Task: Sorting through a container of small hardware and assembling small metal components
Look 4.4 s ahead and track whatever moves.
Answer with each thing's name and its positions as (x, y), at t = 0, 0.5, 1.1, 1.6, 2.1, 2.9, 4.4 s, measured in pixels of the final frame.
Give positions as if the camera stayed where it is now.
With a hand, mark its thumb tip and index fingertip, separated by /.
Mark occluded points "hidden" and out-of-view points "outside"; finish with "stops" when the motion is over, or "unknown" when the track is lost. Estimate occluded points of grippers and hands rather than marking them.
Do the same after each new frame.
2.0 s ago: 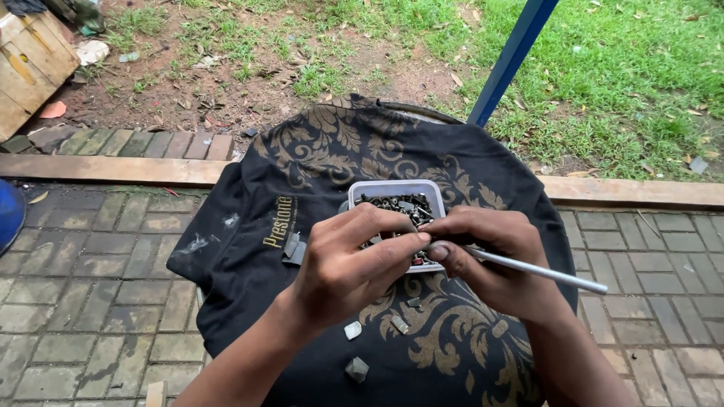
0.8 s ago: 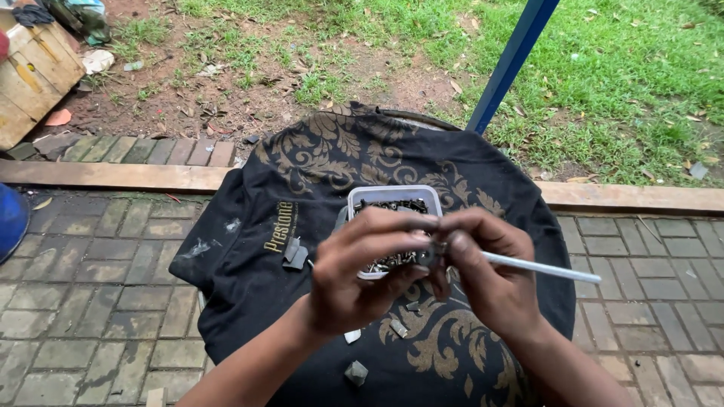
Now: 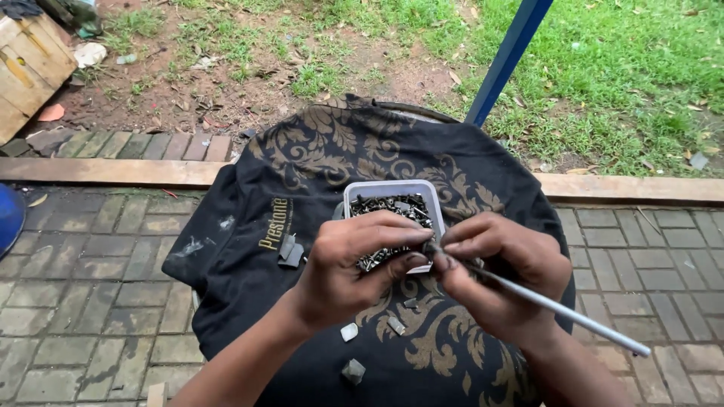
long thin metal rod tool: (547, 303) (545, 309) (525, 293) (525, 297) (503, 327) (495, 326) (490, 338)
small dark metal component: (431, 245) (429, 245) (416, 242) (413, 237) (414, 242) (409, 235) (412, 246)
left hand: (421, 259)/(427, 236) (421, 255)/(430, 235) (406, 251)/(399, 242) (400, 242)/(391, 235) (405, 245)/(400, 239) (398, 239)/(387, 237) (404, 243)/(391, 227)
right hand: (434, 255)/(452, 259) (432, 256)/(449, 260) (421, 249)/(441, 257) (420, 248)/(438, 255) (414, 261)/(438, 262) (412, 261)/(441, 261) (411, 261)/(435, 264)

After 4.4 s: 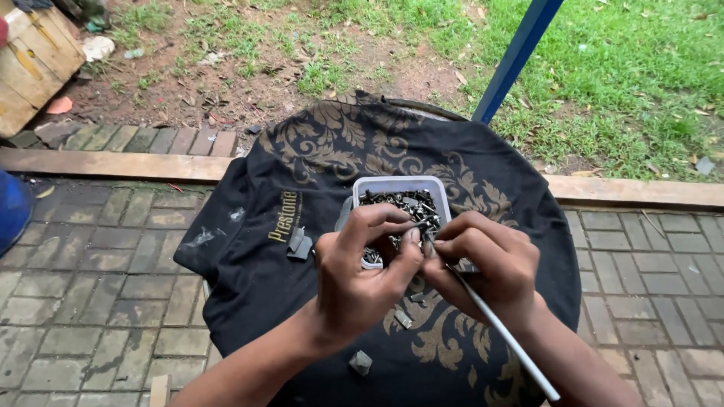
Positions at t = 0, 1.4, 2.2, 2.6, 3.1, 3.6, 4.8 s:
long thin metal rod tool: (500, 328) (504, 325) (511, 320) (517, 318) (525, 314) (529, 295) (533, 274)
small dark metal component: (424, 237) (424, 233) (422, 230) (422, 221) (421, 226) (424, 229) (420, 238)
left hand: (416, 234)/(404, 218) (417, 231)/(410, 221) (417, 235)/(413, 218) (414, 230)/(412, 213) (418, 231)/(414, 215) (418, 233)/(416, 217) (412, 235)/(406, 234)
right hand: (422, 252)/(446, 256) (424, 255)/(450, 260) (424, 250)/(447, 257) (438, 247)/(462, 256) (429, 249)/(453, 261) (433, 237)/(451, 249) (428, 245)/(447, 252)

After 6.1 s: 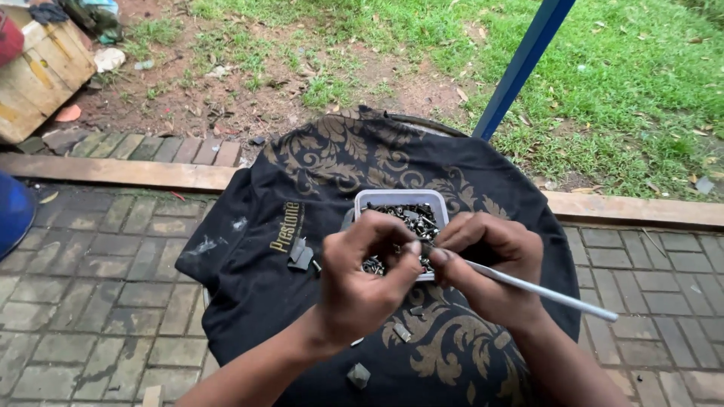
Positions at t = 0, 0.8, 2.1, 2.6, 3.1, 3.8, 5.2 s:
small dark metal component: (423, 248) (411, 250) (408, 242) (407, 241) (402, 238) (401, 242) (400, 236)
left hand: (418, 248)/(411, 243) (417, 256)/(410, 251) (410, 241)/(409, 244) (414, 244)/(407, 254) (407, 239)/(403, 247) (402, 240)/(408, 239) (400, 234)/(411, 237)
right hand: (429, 253)/(447, 262) (442, 228)/(458, 242) (437, 242)/(449, 253) (441, 225)/(447, 238) (426, 239)/(435, 250) (429, 235)/(439, 243) (442, 223)/(441, 223)

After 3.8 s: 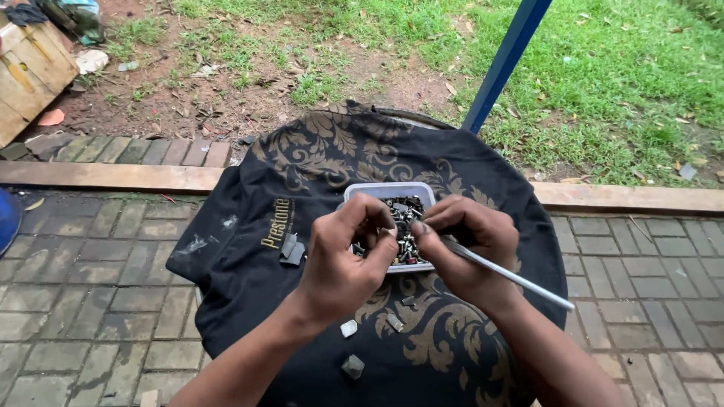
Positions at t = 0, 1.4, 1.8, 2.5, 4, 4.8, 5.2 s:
long thin metal rod tool: (500, 270) (500, 266) (478, 274) (495, 254) (498, 268) stops
small dark metal component: (388, 231) (386, 225) (401, 221) (409, 221) (403, 213) stops
left hand: (389, 229)/(394, 227) (387, 223)/(397, 225) (389, 220)/(404, 210) (407, 226)/(414, 216) (395, 215)/(404, 198) stops
right hand: (416, 223)/(425, 231) (428, 211)/(427, 211) (403, 228)/(401, 223) (413, 227)/(409, 225) (420, 230)/(423, 221) stops

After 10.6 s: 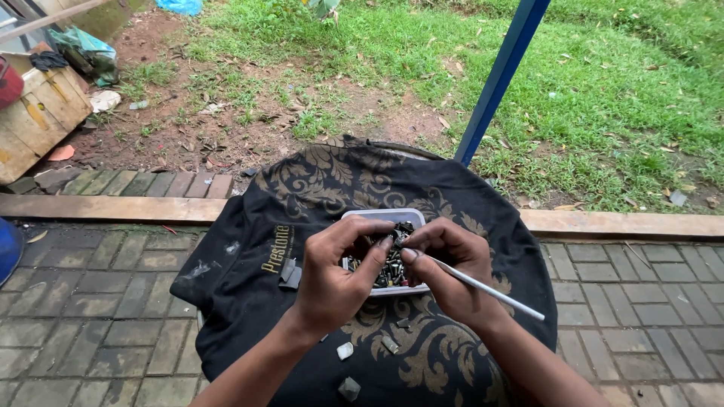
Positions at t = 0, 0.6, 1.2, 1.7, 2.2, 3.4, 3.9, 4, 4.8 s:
long thin metal rod tool: (477, 284) (478, 283) (474, 290) (470, 297) (478, 293) (478, 292) (472, 295) (481, 288) (480, 290)
left hand: (386, 236)/(396, 223) (386, 239)/(403, 231) (386, 239)/(404, 232) (388, 238)/(405, 230) (384, 239)/(402, 224) (386, 254)/(382, 261) (385, 255)/(381, 260) (389, 249)/(378, 260) (391, 250)/(381, 259)
right hand: (404, 252)/(405, 246) (400, 256)/(404, 254) (403, 254)/(406, 253) (404, 255)/(406, 254) (410, 249)/(412, 248) (404, 248)/(412, 251) (402, 256)/(410, 256) (413, 239)/(423, 243) (405, 245)/(413, 246)

